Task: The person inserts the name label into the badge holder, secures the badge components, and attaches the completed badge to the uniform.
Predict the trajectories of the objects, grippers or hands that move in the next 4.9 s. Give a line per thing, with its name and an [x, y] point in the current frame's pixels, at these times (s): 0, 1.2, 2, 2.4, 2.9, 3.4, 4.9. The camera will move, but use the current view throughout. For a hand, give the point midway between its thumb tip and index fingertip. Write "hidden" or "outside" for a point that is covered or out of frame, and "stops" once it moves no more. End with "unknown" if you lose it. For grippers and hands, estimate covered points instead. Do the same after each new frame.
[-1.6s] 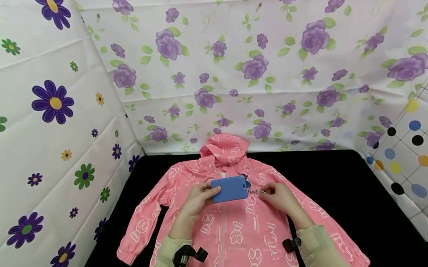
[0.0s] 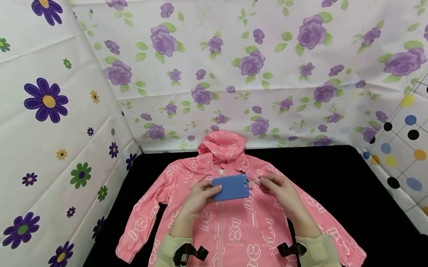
blue badge holder with clip: [231, 188] [232, 189] [234, 190] [244, 202] [244, 207] [242, 206] [234, 219]
left hand: [219, 185] [221, 186] [220, 183] [224, 182] [232, 190] [236, 197] [240, 203]
right hand: [256, 177] [252, 179] [251, 179] [250, 184] [249, 184] [247, 185] [243, 190]

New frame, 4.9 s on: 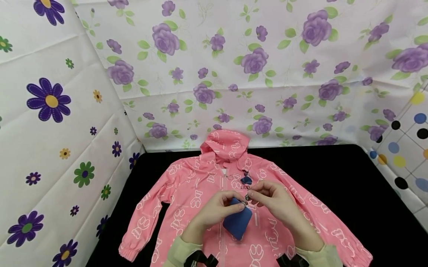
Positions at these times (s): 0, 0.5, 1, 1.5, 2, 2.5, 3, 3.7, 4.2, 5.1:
blue badge holder with clip: [237, 220] [234, 219] [233, 218] [231, 220] [230, 222] [231, 222] [231, 222] [231, 217] [234, 210] [238, 202]
left hand: [242, 202] [240, 201] [240, 203] [238, 202] [237, 202] [239, 203] [240, 205] [240, 202] [240, 202] [239, 193]

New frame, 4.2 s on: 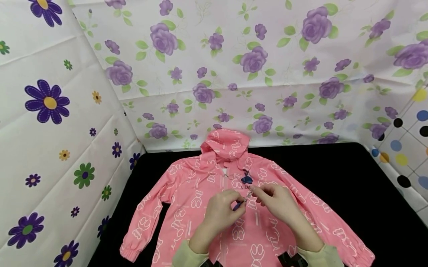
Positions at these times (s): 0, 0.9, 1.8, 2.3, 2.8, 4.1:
blue badge holder with clip: [235, 210] [238, 202] [236, 224] [236, 224] [241, 220] [234, 228]
left hand: [240, 201] [240, 192] [240, 189] [238, 187] [239, 188] [234, 190]

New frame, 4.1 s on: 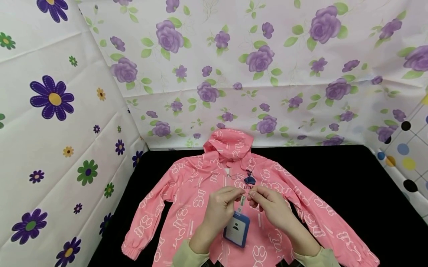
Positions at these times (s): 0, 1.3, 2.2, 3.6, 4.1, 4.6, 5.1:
blue badge holder with clip: [237, 229] [241, 219] [236, 221] [239, 206] stops
left hand: [237, 191] [242, 188] [238, 183] [241, 174] [243, 175] stops
right hand: [246, 194] [249, 190] [250, 177] stops

